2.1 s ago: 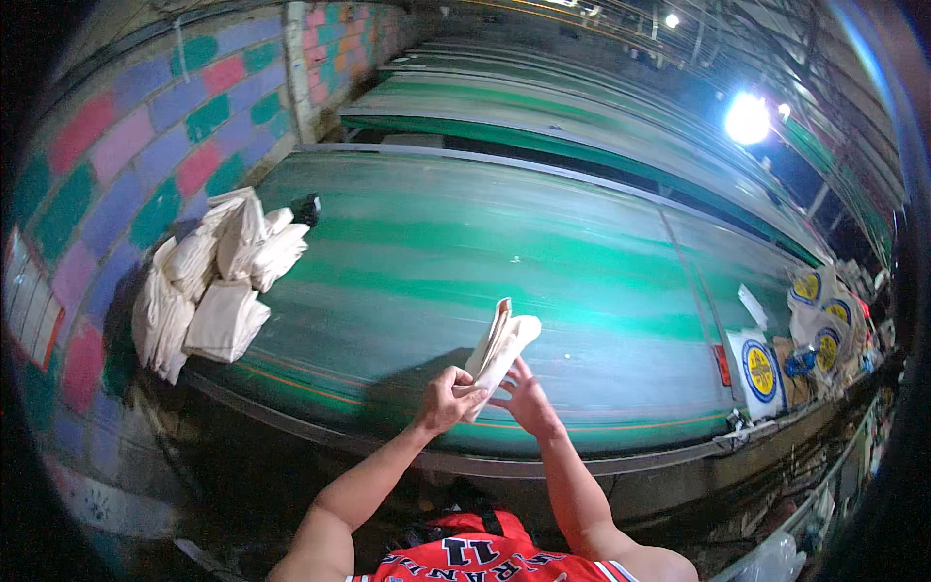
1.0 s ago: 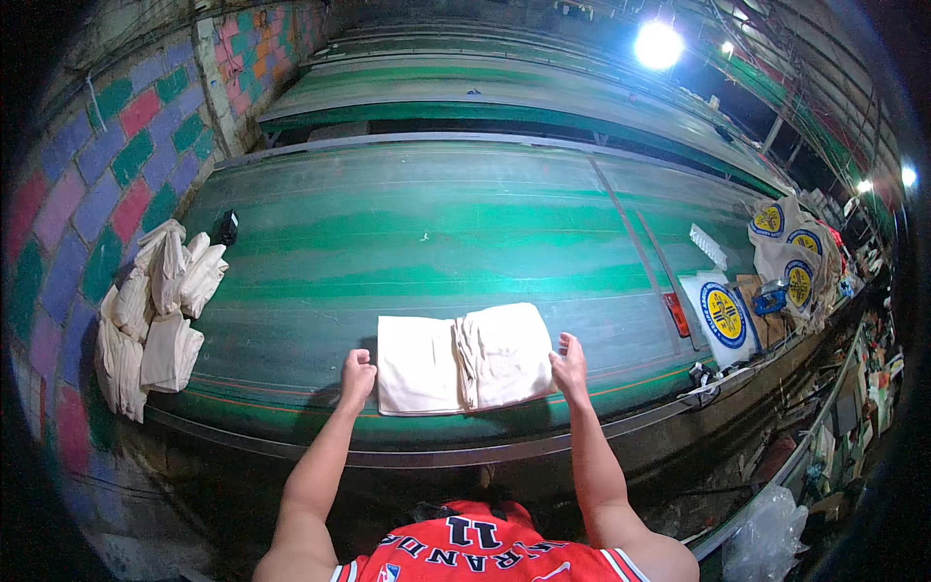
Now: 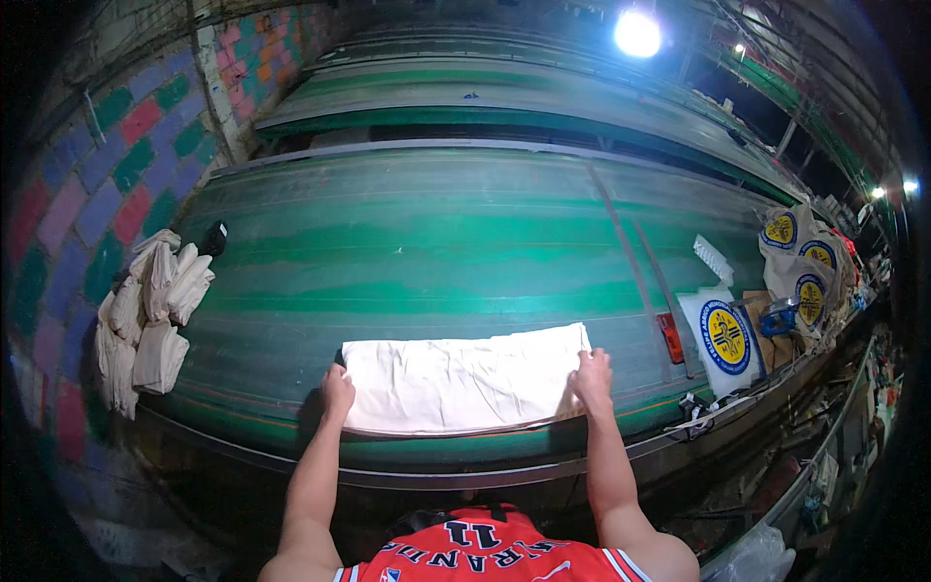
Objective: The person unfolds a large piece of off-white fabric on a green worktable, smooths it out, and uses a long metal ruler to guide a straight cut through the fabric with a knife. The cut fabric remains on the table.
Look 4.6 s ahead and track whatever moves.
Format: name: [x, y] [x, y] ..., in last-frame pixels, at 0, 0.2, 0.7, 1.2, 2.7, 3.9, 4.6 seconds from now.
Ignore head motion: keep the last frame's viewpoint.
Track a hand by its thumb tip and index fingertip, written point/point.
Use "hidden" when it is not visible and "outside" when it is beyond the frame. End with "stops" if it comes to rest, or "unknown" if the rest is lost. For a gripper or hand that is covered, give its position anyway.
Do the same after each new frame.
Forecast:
large off-white fabric sheet: [465, 383] [440, 378] [422, 384] [416, 346] [413, 323] [406, 314] [390, 318]
left hand: [349, 379]/[342, 373] [301, 370]/[300, 369] [314, 415]/[311, 421] [318, 331]/[318, 315] [303, 294]/[279, 284] [403, 379]/[388, 362] [387, 360]/[386, 340]
right hand: [577, 373]/[583, 357] [570, 371]/[579, 364] [532, 385]/[546, 382] [516, 323]/[523, 304] [542, 305]/[551, 299] [448, 326]/[433, 328] [387, 356]/[399, 333]

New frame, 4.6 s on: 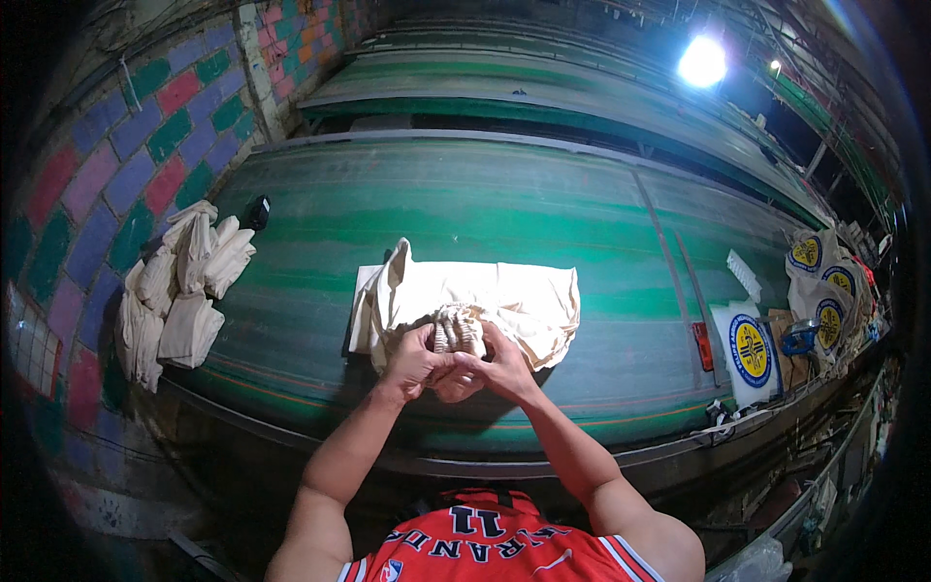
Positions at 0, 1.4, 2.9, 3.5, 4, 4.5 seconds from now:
large off-white fabric sheet: [463, 313] [438, 335] [426, 349] [429, 348] [439, 334] [433, 329]
left hand: [457, 354]/[456, 335] [334, 341]/[320, 321] [301, 278]/[306, 283] [371, 354]/[374, 341] [402, 283]/[404, 267] [398, 415]/[401, 401]
right hand: [460, 351]/[469, 328] [537, 351]/[552, 330] [579, 334]/[577, 335] [548, 378]/[574, 349] [531, 321]/[539, 294] [431, 400]/[429, 386]

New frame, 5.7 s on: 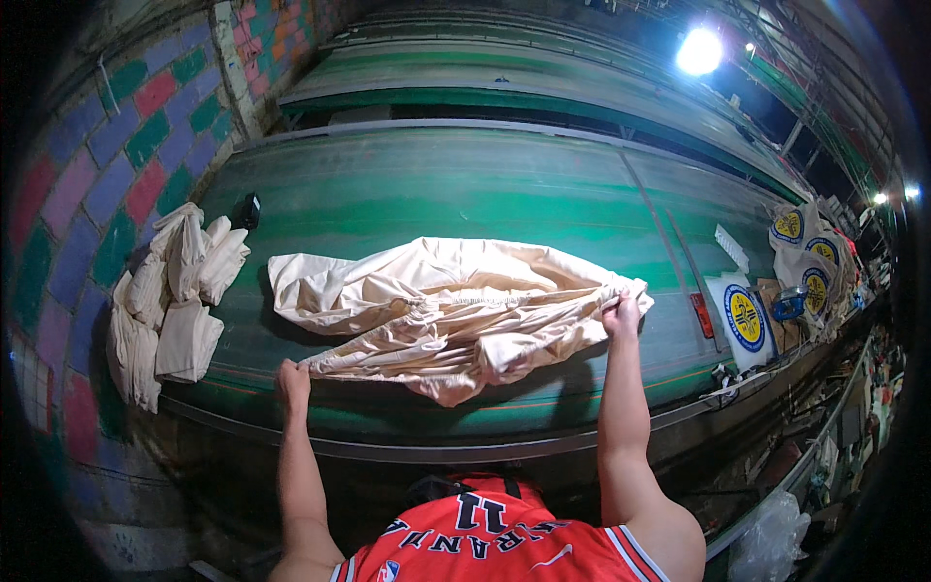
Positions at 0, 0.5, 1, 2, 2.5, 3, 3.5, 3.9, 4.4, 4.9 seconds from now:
large off-white fabric sheet: [458, 314] [474, 311] [467, 313] [484, 317] [495, 323] [482, 341] [519, 275] [499, 272] [489, 311] [493, 305]
left hand: [306, 366]/[301, 367] [446, 338]/[428, 329] [342, 396]/[337, 396] [387, 347]/[361, 345] [379, 359]/[381, 357] [305, 349]/[293, 322] [326, 254]/[320, 256] [334, 333]/[317, 297] [438, 426]/[432, 403] [378, 331]/[375, 337]
right hand: [623, 288]/[615, 284] [523, 309]/[529, 290] [542, 272]/[543, 267] [575, 276]/[572, 267] [603, 288]/[601, 278] [638, 325]/[648, 295] [673, 255]/[675, 247] [650, 307]/[652, 292] [576, 363]/[579, 342] [593, 322]/[592, 329]

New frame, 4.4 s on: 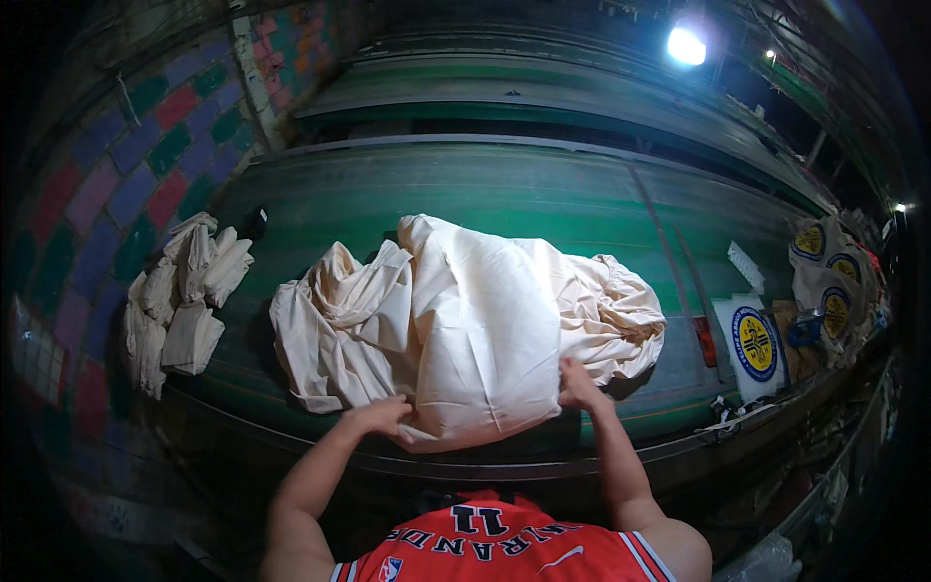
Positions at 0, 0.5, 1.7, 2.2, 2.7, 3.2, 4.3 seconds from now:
large off-white fabric sheet: [465, 329] [465, 324] [472, 307] [475, 312] [467, 309] [456, 326] [448, 360]
left hand: [405, 438]/[404, 416] [352, 342]/[350, 348] [400, 372]/[401, 358] [407, 395]/[401, 371] [355, 331]/[356, 333] [362, 377]/[359, 380] [360, 353]/[365, 342]
right hand: [555, 388]/[560, 366] [573, 347]/[574, 354] [552, 345]/[555, 344] [560, 354]/[560, 346] [552, 330]/[555, 333] [529, 390]/[530, 378] [541, 376]/[546, 366]

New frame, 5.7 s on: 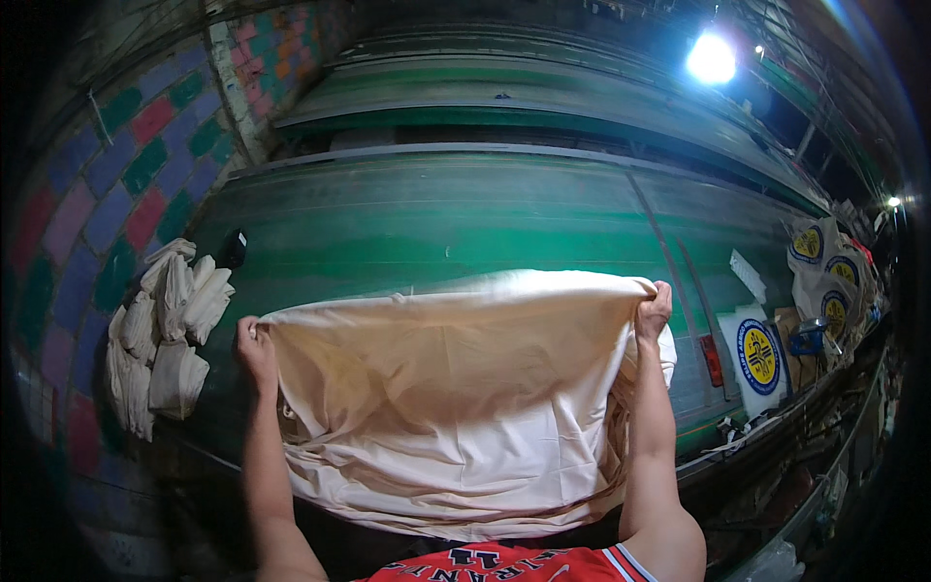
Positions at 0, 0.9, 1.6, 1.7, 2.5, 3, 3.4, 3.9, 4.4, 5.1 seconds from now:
large off-white fabric sheet: [458, 400] [470, 324] [468, 378] [464, 380] [458, 388] [462, 388] [453, 401] [452, 406] [455, 419] [521, 420]
left hand: [271, 328]/[267, 324] [311, 225]/[289, 198] [412, 377]/[413, 367] [402, 351]/[402, 339] [401, 328]/[402, 320] [373, 275]/[373, 282] [429, 310]/[434, 312] [409, 402]/[419, 399] [260, 356]/[291, 326] [553, 445]/[559, 437]
right hand: [641, 297]/[642, 291] [596, 238]/[603, 210] [556, 402]/[555, 393] [549, 412]/[548, 403] [459, 406]/[455, 389] [487, 444]/[482, 435] [443, 388]/[447, 372] [471, 331]/[455, 340] [513, 365]/[497, 365] [586, 406]/[573, 415]

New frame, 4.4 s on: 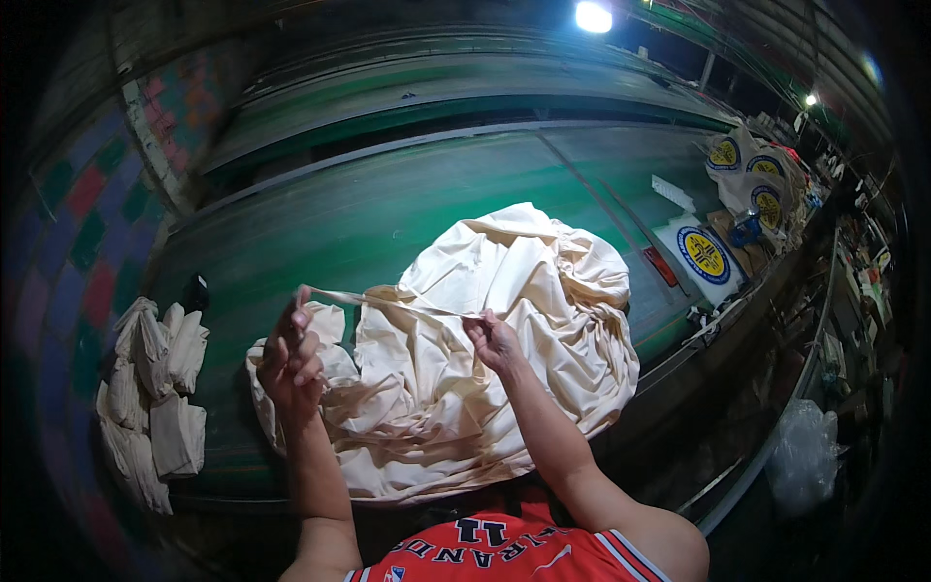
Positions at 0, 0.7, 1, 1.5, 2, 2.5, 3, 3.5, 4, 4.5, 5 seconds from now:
large off-white fabric sheet: [458, 361] [515, 338] [517, 334] [523, 331] [521, 323] [531, 321] [518, 325] [479, 345] [456, 360] [466, 359] [472, 365]
long metal ruler: [595, 195] [595, 195] [595, 195] [595, 195] [593, 218] [591, 225] [576, 245] [546, 299] [531, 329] [486, 339] [496, 399]
left hand: [281, 331]/[302, 297] [551, 345]/[553, 340] [606, 337]/[599, 333] [631, 328]/[628, 327] [634, 318]/[631, 319] [627, 305]/[629, 312] [583, 346]/[581, 362] [492, 405]/[495, 393] [427, 308]/[425, 311] [381, 294]/[391, 294] [403, 323]/[407, 325]
right hand: [489, 308]/[475, 312] [565, 308]/[557, 320] [622, 304]/[617, 316] [655, 310]/[660, 304] [638, 313]/[644, 302] [626, 308]/[622, 308] [607, 292]/[592, 296] [552, 300]/[550, 294] [534, 354]/[532, 349] [558, 436]/[561, 444] [583, 498]/[587, 502]

